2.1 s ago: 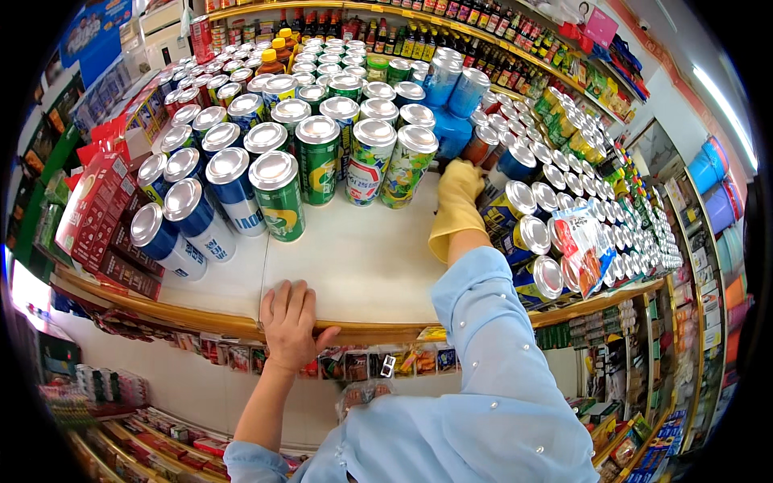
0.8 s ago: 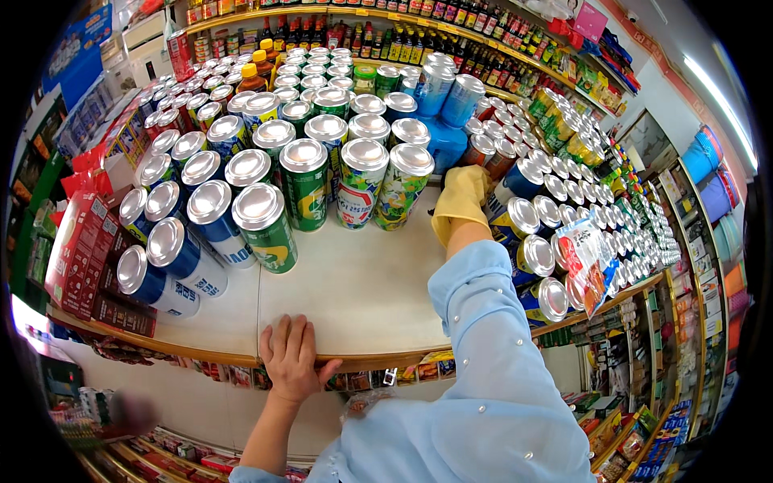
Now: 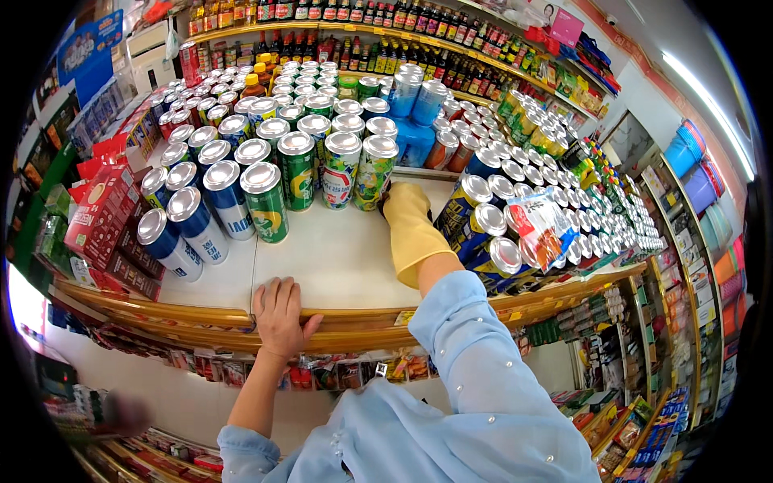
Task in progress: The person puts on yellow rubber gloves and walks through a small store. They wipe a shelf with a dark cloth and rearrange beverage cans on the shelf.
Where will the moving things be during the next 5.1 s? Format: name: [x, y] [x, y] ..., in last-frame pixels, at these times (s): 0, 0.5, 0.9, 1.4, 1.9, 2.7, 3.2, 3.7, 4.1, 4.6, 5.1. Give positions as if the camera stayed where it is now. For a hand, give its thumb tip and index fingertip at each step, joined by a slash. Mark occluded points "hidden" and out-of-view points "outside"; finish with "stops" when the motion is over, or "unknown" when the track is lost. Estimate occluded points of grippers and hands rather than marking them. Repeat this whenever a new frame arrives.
dark cloth: [383, 202] [400, 178] [391, 197] [394, 193] [403, 190] [405, 188] [399, 190] [387, 217] [377, 237] [394, 207] [397, 215]
right hand: [393, 197]/[396, 194] [395, 192]/[394, 186] [394, 184]/[390, 170] [389, 200]/[383, 191] [398, 187]/[402, 179] [403, 188]/[406, 176] [400, 185]/[399, 177] [385, 222]/[391, 205] [380, 233]/[386, 212] [409, 185]/[419, 178] [406, 184]/[412, 185]

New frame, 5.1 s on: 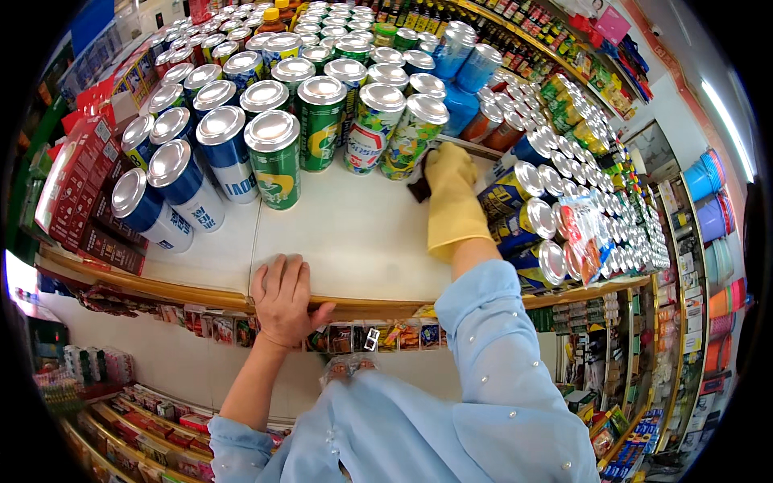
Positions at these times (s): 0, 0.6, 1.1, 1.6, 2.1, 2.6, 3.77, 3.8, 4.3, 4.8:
dark cloth: [423, 185] [400, 223] [443, 158] [431, 178] [351, 248] [423, 253] [391, 246] [406, 243] [401, 252] [397, 245]
tall blue and yellow can: [535, 267] [535, 267] [535, 267] [535, 267] [535, 267] [535, 267] [531, 271] [541, 270] [536, 266] [555, 268]
left hand: [332, 300]/[302, 265] [330, 294]/[300, 262] [331, 297]/[300, 264] [335, 293]/[306, 259] [322, 287]/[296, 244] [342, 321]/[315, 292] [528, 279]/[521, 237] [530, 277]/[520, 238] [532, 266]/[515, 231] [542, 256]/[526, 213]
right hand: [438, 153]/[443, 155] [393, 246]/[403, 215] [434, 170]/[450, 151] [426, 192]/[432, 176] [375, 262]/[355, 262] [441, 263]/[428, 264] [404, 268]/[399, 250] [406, 270]/[401, 252] [412, 269]/[406, 262] [408, 260]/[399, 252]

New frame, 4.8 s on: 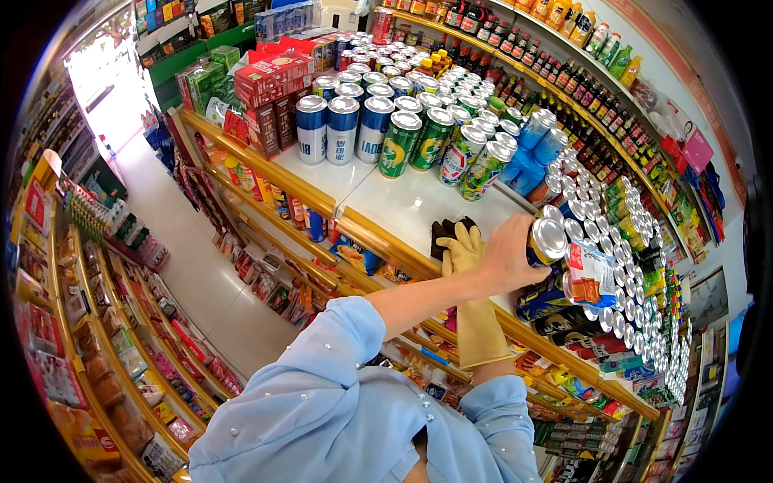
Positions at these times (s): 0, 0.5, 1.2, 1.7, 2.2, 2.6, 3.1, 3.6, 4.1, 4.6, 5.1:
dark cloth: [448, 237] [449, 235] [449, 233] [451, 233] [450, 234] [450, 235] [450, 235] [450, 234] [442, 227] [401, 215] [449, 250]
tall blue and yellow can: [540, 245] [482, 205] [364, 147] [341, 150] [347, 142] stops
tall blue and yellow can: [548, 216] [548, 216] [548, 216] [548, 216] [548, 216] [540, 247] [401, 161] [381, 159] [384, 157] stops
left hand: [544, 267]/[536, 222] [494, 225]/[477, 181] [379, 150]/[361, 124] [352, 148]/[330, 120] [513, 254]/[523, 209] [540, 258]/[542, 222] [406, 165]/[410, 123] [381, 155]/[384, 127] [381, 164]/[390, 126] [355, 210]/[366, 188] [521, 237]/[545, 198]
right hand: [451, 251]/[447, 242] [451, 249]/[452, 234] [448, 252]/[444, 243] [449, 253]/[445, 245] [439, 250]/[436, 244] [445, 252]/[444, 241] [448, 252]/[445, 244] [449, 252]/[445, 244] [456, 228]/[448, 223] [400, 220]/[399, 213] [462, 239]/[466, 225]

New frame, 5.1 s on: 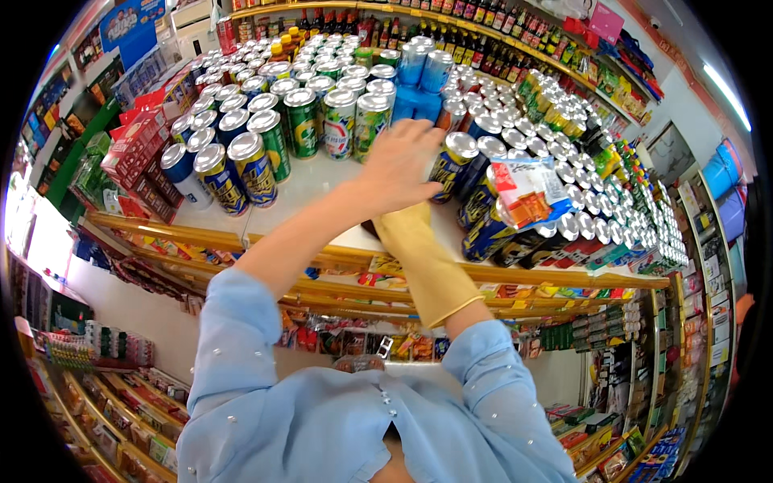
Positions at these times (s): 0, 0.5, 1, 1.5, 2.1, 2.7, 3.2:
dark cloth: [371, 226] [374, 217] [382, 209] [371, 223] [375, 217] [416, 202] [340, 211]
tall blue and yellow can: [451, 165] [427, 163] [309, 144] stops
blue, white and red snack packet: [529, 191] [529, 191] [529, 191] [529, 191] [532, 172] [257, 212] [242, 254]
left hand: [434, 183]/[442, 131] [434, 163]/[431, 129] [314, 148]/[313, 110] [434, 189]/[461, 149] [506, 134]/[514, 137] [223, 156]/[225, 159] [212, 217]/[209, 221]
right hand: [378, 209]/[377, 192] [377, 216]/[376, 205] [377, 217]/[377, 206] [376, 219]/[377, 211] [371, 216]/[369, 208] [416, 205]/[415, 200] [326, 219]/[329, 211]

